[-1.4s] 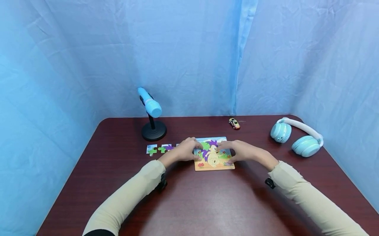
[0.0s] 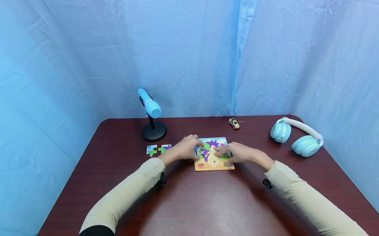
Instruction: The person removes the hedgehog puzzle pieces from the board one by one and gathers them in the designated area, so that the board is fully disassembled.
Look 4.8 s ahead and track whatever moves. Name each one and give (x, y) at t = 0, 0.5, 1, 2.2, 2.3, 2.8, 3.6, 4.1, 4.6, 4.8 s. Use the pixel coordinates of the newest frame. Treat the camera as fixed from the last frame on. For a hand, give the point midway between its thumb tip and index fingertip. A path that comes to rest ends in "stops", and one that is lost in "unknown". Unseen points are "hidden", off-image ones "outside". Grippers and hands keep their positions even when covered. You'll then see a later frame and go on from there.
green and purple puzzle edge piece: (203, 152) (201, 152) (189, 153) (152, 163) (152, 163) (152, 163) (151, 163) (151, 162) hidden hidden
left hand: (206, 152) (205, 152) (192, 153) (155, 162) (154, 163) (154, 163) (154, 162) (155, 162) (174, 160) (187, 157)

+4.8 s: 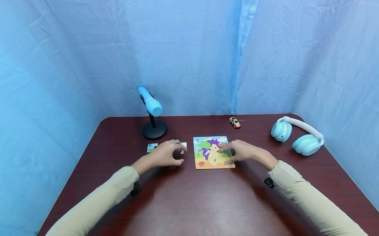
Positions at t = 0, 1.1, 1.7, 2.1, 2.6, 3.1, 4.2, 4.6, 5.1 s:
cream hedgehog center puzzle piece: (213, 152) (213, 152) (213, 151) (212, 151) (213, 151) (213, 150) (209, 151) (195, 152) (179, 156)
left hand: (188, 156) (215, 153) (216, 153) (217, 150) (216, 149) (216, 149) (210, 149) (197, 150) (181, 152)

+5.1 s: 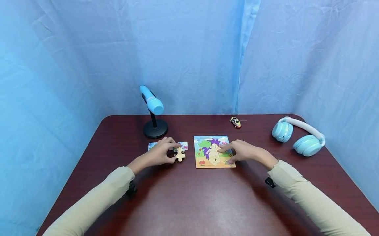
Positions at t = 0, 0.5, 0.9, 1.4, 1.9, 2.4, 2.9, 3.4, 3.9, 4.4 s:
cream hedgehog center puzzle piece: (179, 155) (169, 159) (167, 159) (167, 160) (166, 160) (167, 160) (166, 159) (167, 156) stops
left hand: (182, 151) (172, 155) (171, 157) (170, 158) (170, 157) (169, 158) (169, 157) (172, 153) (200, 150) (219, 150)

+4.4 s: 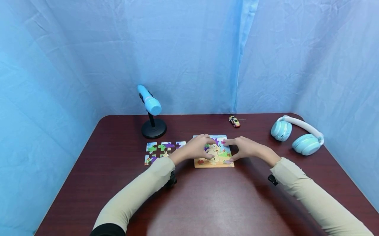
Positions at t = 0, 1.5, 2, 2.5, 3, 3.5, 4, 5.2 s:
cream, blue and green puzzle edge piece: (223, 151) (223, 150) (223, 150) (222, 150) (222, 149) (220, 150) (215, 149) (184, 154)
left hand: (218, 150) (223, 150) (224, 150) (223, 150) (224, 149) (222, 149) (214, 149) (187, 154)

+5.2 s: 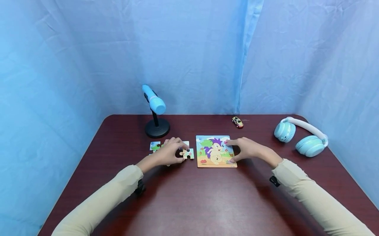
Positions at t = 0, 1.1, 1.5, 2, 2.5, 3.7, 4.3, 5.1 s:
left hand: (190, 154) (185, 157) (185, 158) (186, 157) (186, 157) (209, 158) stops

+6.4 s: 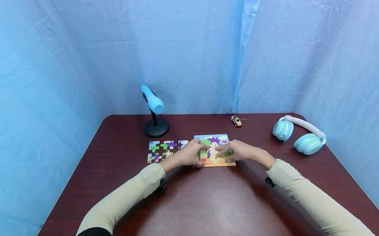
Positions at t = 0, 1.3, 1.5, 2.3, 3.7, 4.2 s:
orange puzzle corner piece with red apple: (204, 157) (174, 165) (168, 166) (153, 172) (151, 173) (151, 175)
left hand: (211, 157) (179, 163) (173, 166) (159, 172) (156, 173) (176, 167)

